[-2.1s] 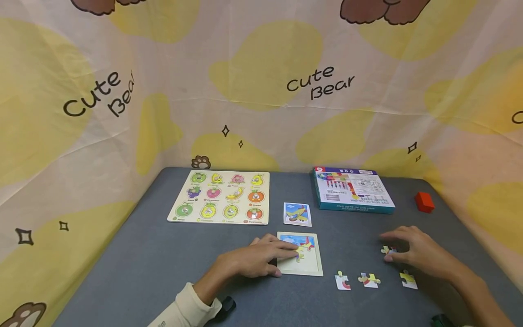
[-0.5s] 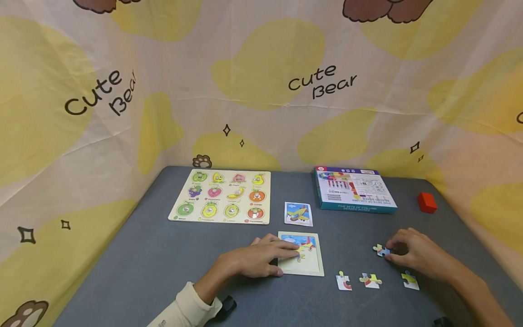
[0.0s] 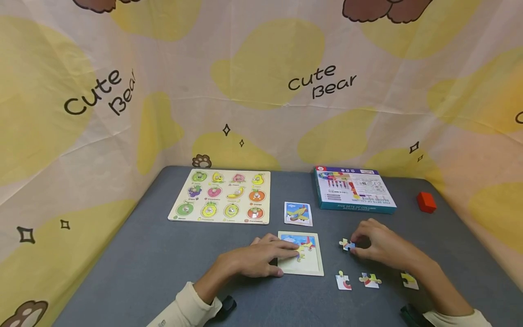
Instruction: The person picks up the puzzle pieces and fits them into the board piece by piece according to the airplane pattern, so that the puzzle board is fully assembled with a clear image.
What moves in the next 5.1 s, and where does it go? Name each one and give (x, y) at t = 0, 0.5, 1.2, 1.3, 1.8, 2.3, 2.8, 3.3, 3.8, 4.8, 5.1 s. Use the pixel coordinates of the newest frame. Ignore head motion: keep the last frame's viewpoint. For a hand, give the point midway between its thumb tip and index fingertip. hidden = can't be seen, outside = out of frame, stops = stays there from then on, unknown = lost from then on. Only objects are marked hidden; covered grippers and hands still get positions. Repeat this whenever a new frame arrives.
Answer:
blue and yellow jigsaw piece: (347, 244) (318, 248) (311, 251) stops
right hand: (348, 250) (319, 251) (308, 253) (307, 252) (305, 254) (309, 250) (309, 249) (323, 260) (341, 282) (340, 288) (333, 284)

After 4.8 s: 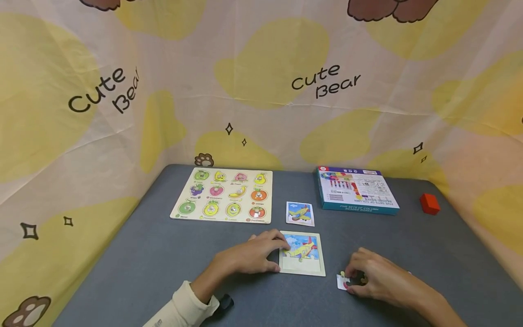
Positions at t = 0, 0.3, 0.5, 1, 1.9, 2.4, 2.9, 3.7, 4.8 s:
white and red corner jigsaw piece: (343, 282) (337, 279) (328, 275) (306, 263) (290, 260) stops
right hand: (341, 288) (335, 285) (327, 280) (306, 266) (290, 264) (288, 264) (286, 264) (289, 264) (302, 262)

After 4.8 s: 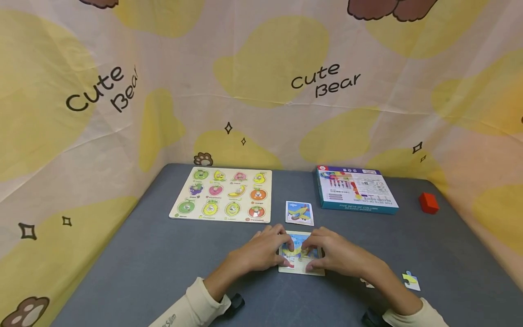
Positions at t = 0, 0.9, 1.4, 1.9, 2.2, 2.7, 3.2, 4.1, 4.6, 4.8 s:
red, yellow and white jigsaw piece: (368, 283) (369, 281) (372, 281) (372, 281) (370, 278) (353, 267) (322, 260) (299, 261) stops
right hand: (301, 261) (368, 282) (372, 285) (374, 286) (373, 284) (354, 274) (323, 262) (302, 264) (301, 266) (298, 264)

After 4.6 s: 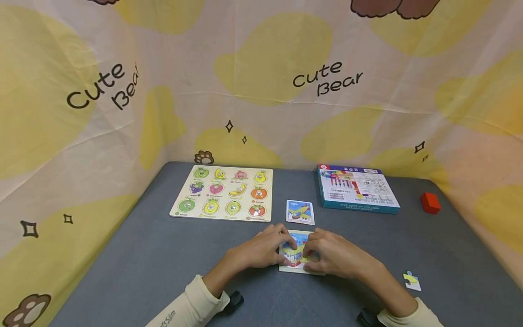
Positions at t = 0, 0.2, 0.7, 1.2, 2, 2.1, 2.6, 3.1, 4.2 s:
right hand: (301, 265) (298, 263) (296, 264) (297, 264) (303, 261) (303, 260) (304, 259) (339, 258) (414, 285)

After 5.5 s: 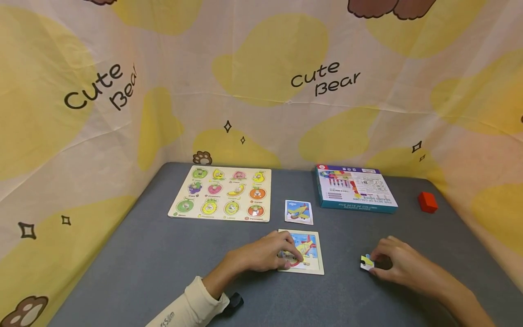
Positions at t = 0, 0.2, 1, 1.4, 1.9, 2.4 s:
yellow and white corner jigsaw piece: (368, 263) (351, 258) (314, 260) (311, 261) stops
right hand: (367, 270) (350, 266) (314, 264) stops

